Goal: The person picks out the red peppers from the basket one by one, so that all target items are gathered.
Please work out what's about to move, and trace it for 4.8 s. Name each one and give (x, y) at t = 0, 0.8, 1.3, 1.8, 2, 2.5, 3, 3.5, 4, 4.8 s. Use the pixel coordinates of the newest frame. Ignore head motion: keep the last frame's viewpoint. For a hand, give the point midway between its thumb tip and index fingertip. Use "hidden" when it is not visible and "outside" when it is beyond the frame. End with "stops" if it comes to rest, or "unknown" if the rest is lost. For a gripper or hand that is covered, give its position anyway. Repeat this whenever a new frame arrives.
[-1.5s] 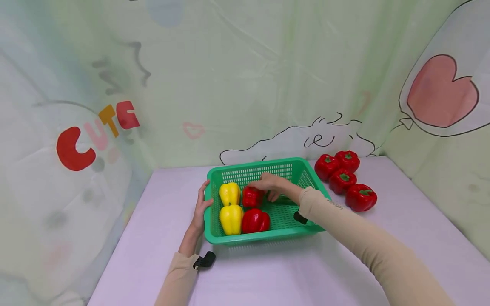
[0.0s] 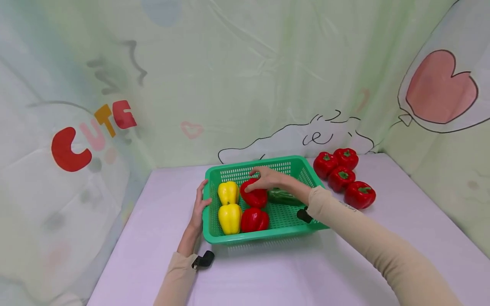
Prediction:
red bell pepper: (253, 193) (261, 195) (271, 191) (287, 173) (297, 163) (332, 150) (361, 155) (366, 160) (367, 169) (366, 173)
right hand: (260, 183) (262, 188) (276, 184) (295, 166) (306, 157) (341, 143) (372, 149) (379, 155) (377, 166) (379, 165)

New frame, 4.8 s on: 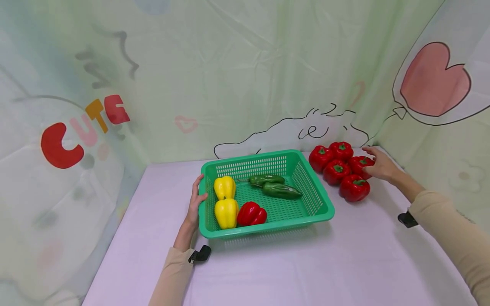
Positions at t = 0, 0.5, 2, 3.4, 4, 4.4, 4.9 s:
red bell pepper: (252, 214) (252, 214) (252, 214) (249, 216) (248, 216) (252, 211) (260, 192)
right hand: (373, 159) (373, 157) (269, 194) (260, 205) (258, 206) (259, 201) (268, 187)

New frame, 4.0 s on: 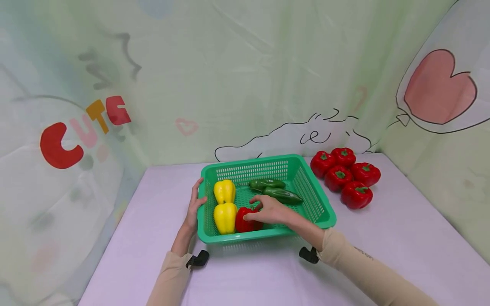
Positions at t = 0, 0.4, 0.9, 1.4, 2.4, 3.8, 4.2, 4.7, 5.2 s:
red bell pepper: (248, 220) (251, 215) (261, 197) (289, 181) (358, 163) (393, 189) stops
right hand: (258, 210) (259, 205) (268, 192) (298, 175) (367, 156) (407, 180) (406, 183) stops

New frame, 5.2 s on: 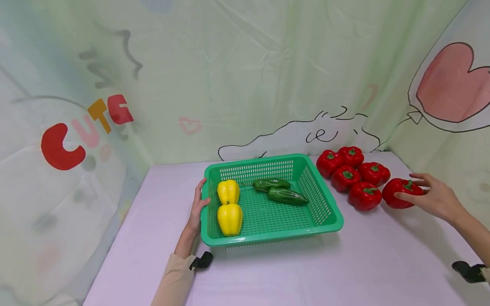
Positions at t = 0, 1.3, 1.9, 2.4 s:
right hand: (415, 184) (406, 184) (403, 188) (402, 188)

